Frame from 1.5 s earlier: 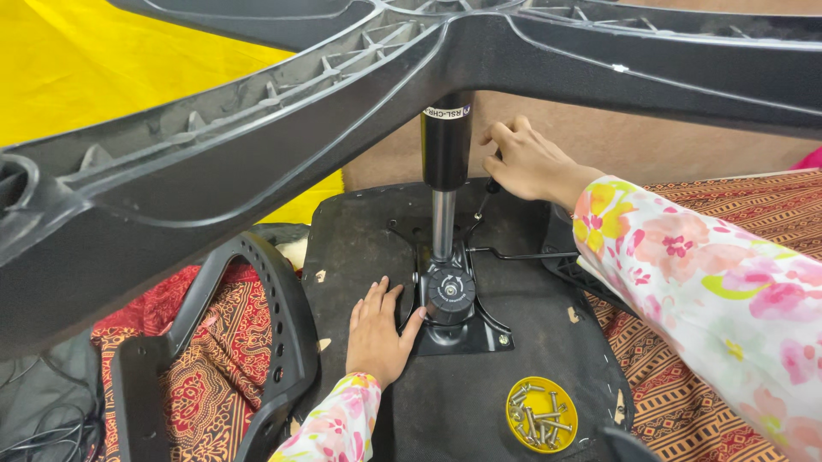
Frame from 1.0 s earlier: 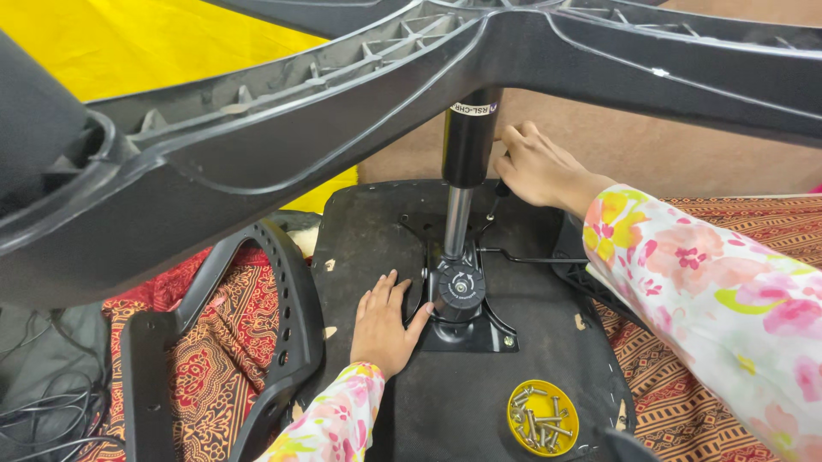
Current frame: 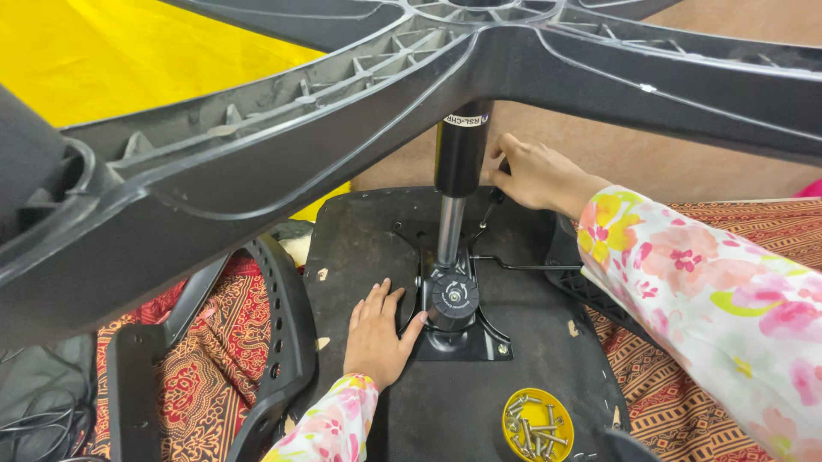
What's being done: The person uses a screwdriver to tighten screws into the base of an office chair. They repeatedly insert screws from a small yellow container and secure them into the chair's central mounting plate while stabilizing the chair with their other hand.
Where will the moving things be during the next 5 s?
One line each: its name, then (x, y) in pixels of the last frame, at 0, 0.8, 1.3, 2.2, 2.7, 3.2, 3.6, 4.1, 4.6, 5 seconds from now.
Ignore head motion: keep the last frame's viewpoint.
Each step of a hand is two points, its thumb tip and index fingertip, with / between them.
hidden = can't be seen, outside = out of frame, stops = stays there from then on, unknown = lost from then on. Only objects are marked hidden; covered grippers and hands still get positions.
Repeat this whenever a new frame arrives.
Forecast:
black-handled screwdriver: (497, 193) (524, 201) (580, 240) (544, 264) (516, 246) (520, 249) (504, 258) (511, 251) (576, 249) (593, 318)
left hand: (422, 314)/(396, 287) (421, 313)/(396, 285) (419, 314)/(394, 286) (407, 309)/(387, 294) (407, 311)/(389, 296) (409, 312)/(389, 298) (409, 318)/(405, 299) (413, 317)/(407, 298) (406, 314)/(397, 295) (431, 346)/(425, 359)
right hand: (493, 168)/(498, 153) (528, 184)/(540, 183) (587, 246)/(567, 248) (548, 274)/(545, 261) (518, 247)/(515, 243) (523, 255)/(521, 243) (512, 257)/(507, 244) (516, 256)/(512, 245) (569, 263)/(566, 255) (584, 331)/(583, 342)

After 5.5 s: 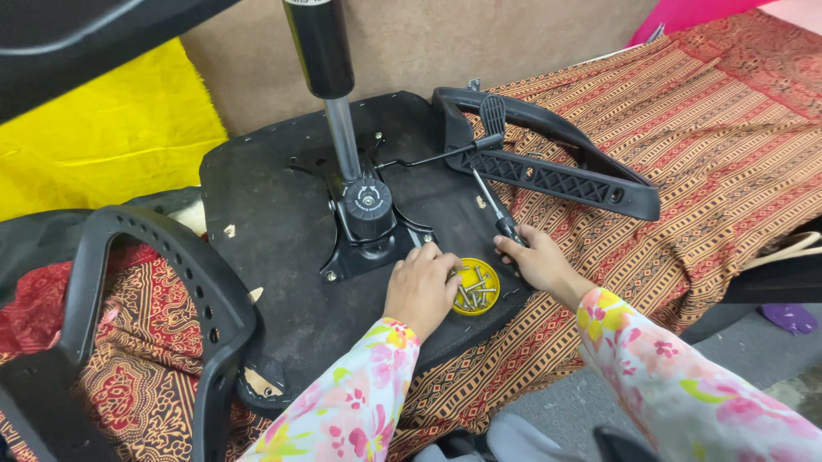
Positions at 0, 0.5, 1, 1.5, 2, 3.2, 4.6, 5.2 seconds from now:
black-handled screwdriver: (505, 223) (506, 227) (502, 234) (497, 231) (456, 182) (393, 151) (398, 151) (380, 119)
silver screw: hidden hidden hidden (447, 263) (307, 224) (278, 164) hidden (289, 163)
left hand: (459, 281)/(457, 269) (456, 275)/(452, 270) (450, 280)/(454, 273) (452, 265)/(442, 259) (314, 225)/(305, 215) (281, 171)/(277, 162) (281, 179)/(291, 166) (303, 241)/(283, 219)
right hand: (496, 241)/(500, 248) (498, 244)/(504, 249) (496, 250)/(506, 252) (493, 249)/(500, 252) (444, 197)/(449, 205) (391, 159)/(391, 146) (394, 158)/(394, 143) (379, 129)/(380, 113)

